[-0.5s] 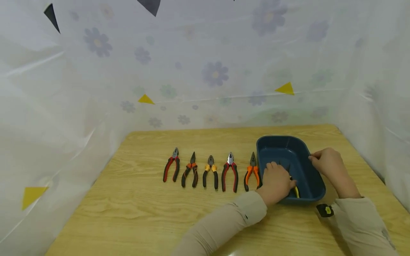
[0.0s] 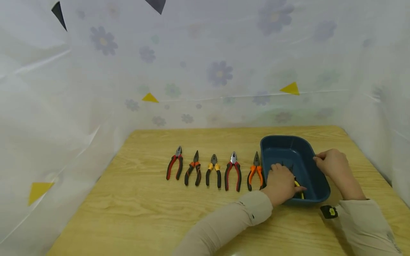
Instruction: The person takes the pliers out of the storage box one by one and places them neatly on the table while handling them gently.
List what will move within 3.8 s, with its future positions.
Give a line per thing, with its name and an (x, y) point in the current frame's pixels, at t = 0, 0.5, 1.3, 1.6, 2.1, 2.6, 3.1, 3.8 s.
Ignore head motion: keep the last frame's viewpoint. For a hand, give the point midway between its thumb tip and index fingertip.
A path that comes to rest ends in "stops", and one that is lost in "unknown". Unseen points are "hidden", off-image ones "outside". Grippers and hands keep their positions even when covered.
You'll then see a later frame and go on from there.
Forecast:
yellow and black needle-nose pliers: (294, 180) (294, 179) (289, 169) (288, 169) (287, 169) (291, 171) (291, 167) (281, 153)
left hand: (297, 183) (297, 184) (295, 185) (294, 185) (292, 188) (295, 187) (295, 182) (284, 171)

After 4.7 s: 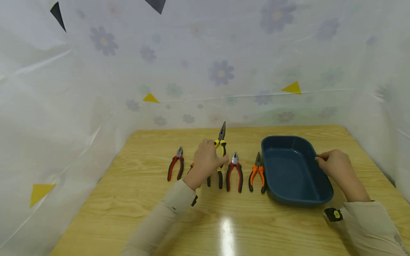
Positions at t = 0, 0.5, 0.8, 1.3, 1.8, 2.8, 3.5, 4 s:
yellow and black needle-nose pliers: (220, 143) (188, 142) (174, 145) (162, 148) (161, 153) (161, 158) stops
left hand: (223, 151) (191, 151) (177, 153) (165, 156) (165, 163) (164, 166) stops

